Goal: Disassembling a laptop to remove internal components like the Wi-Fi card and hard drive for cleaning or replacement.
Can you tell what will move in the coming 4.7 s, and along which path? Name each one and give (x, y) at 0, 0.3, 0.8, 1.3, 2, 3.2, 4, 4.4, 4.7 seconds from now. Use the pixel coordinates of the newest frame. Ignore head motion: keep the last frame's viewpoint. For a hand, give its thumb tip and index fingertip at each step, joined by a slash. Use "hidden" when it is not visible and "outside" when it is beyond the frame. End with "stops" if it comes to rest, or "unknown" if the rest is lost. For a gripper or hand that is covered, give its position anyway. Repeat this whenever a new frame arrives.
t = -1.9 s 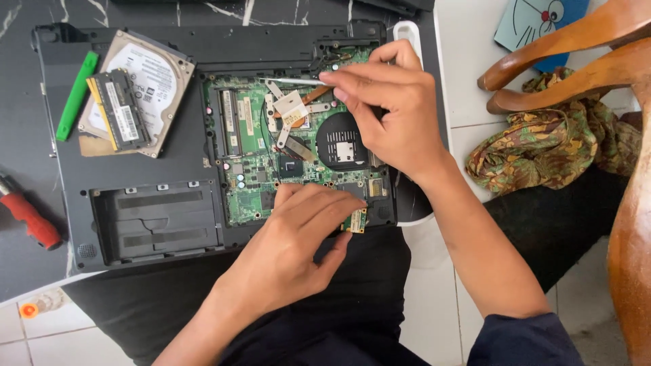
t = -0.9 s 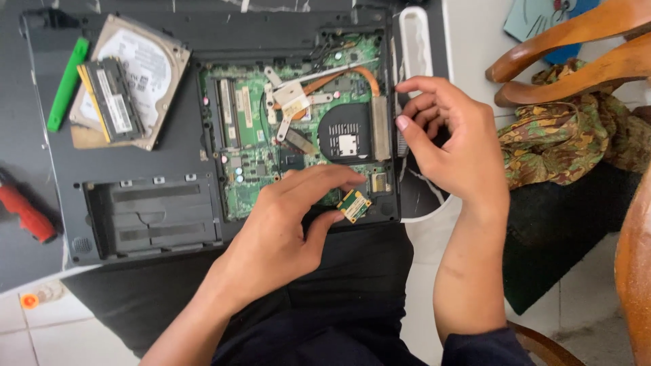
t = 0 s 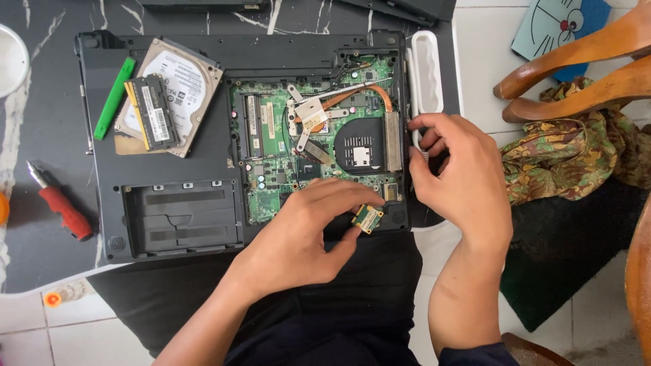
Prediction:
small green Wi-Fi card: (367, 218) (370, 215) (370, 208) (370, 200) (371, 185) (175, 141) (116, 105) (254, 121) (330, 138)
white toothbrush: (414, 110) (433, 112) (438, 99) (392, 136) (401, 127) (407, 120) (437, 108) (440, 111) (440, 114)
left hand: (349, 237)/(380, 202) (350, 233)/(378, 199) (340, 224)/(382, 192) (345, 218)/(371, 190) (361, 191)/(371, 173) (151, 145)/(144, 127) (170, 138)/(82, 97) (245, 156)/(228, 103) (301, 154)/(308, 109)
right hand: (419, 157)/(413, 131) (436, 147)/(430, 113) (425, 151)/(413, 146) (399, 218)/(379, 175) (391, 190)/(384, 174) (394, 173)/(388, 159) (419, 165)/(415, 144) stops

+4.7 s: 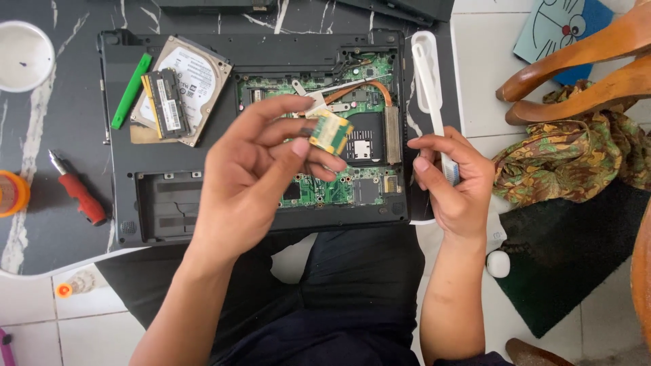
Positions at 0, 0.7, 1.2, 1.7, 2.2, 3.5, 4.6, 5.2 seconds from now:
small green Wi-Fi card: (331, 132) (368, 165) (366, 168) (367, 174) (369, 172) (367, 173) (360, 166) (360, 167)
white toothbrush: (435, 114) (475, 105) (442, 115) (445, 119) (456, 131) (456, 141) (468, 129) (409, 136)
left hand: (304, 147)/(310, 105) (347, 174)/(361, 146) (346, 171)/(359, 149) (346, 173)/(357, 151) (351, 198)/(358, 147) (350, 191)/(360, 149) (346, 182)/(354, 143) (347, 185)/(352, 146)
right hand: (417, 164)/(412, 144) (460, 138)/(455, 106) (394, 179)/(432, 163) (381, 186)/(426, 167) (379, 185)/(428, 173) (381, 186)/(428, 178) (466, 154)/(427, 159) (418, 152)/(419, 134)

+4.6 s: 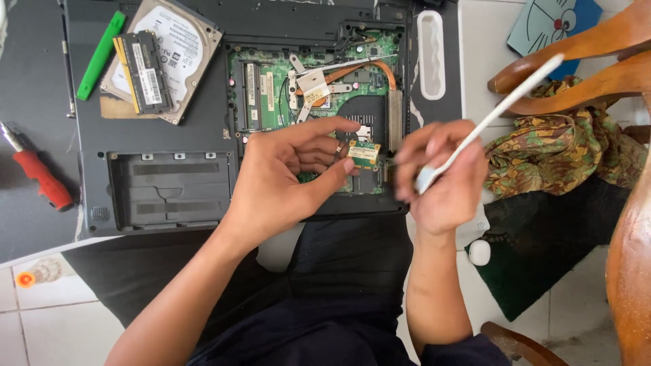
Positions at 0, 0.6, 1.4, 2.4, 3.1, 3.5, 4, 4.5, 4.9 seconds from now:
thin silver metal tool: (350, 63) (350, 63) (349, 66) (471, 129) (457, 146) (449, 145) (446, 152) (446, 154) (447, 161)
white toothbrush: (488, 120) (416, 124) (411, 107) stops
left hand: (347, 171)/(358, 129) (348, 174)/(356, 132) (344, 171)/(352, 125) (346, 167)/(354, 109) (347, 175)/(361, 136) (348, 178)/(358, 138) (346, 176)/(361, 133) (350, 179)/(363, 138) (357, 182)/(361, 136)
right hand: (477, 146)/(434, 149) (420, 141)/(422, 122) (368, 64)/(362, 64) (477, 127)/(451, 130) (393, 158)/(429, 150) (385, 159)/(420, 149) (390, 157)/(418, 154) (389, 164)/(418, 159) (395, 165)/(423, 160)

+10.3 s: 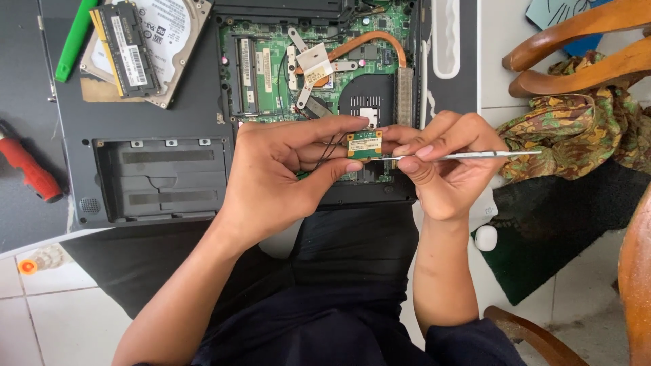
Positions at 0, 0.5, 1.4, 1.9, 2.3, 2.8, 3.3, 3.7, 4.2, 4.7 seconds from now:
right hand: (404, 158)/(430, 154) (404, 158)/(431, 154) (405, 159)/(431, 155) (407, 158)/(434, 152) (407, 158)/(432, 154) (408, 157)/(434, 153) (411, 156)/(435, 152) (416, 152)/(440, 148) (417, 152)/(442, 148) (419, 150)/(446, 146)

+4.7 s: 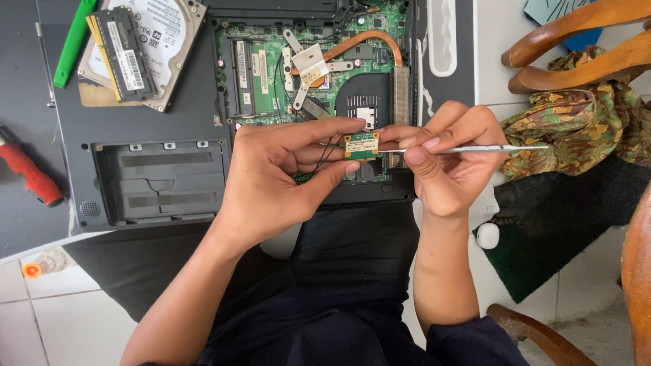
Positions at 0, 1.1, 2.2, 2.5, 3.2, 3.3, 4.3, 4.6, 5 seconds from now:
right hand: (415, 147)/(442, 143) (417, 145)/(443, 138) (405, 151)/(429, 144) (399, 147)/(427, 143) (400, 147)/(429, 143) (400, 146)/(428, 144) (410, 149)/(437, 143) (405, 149)/(433, 145) (404, 150)/(432, 146)

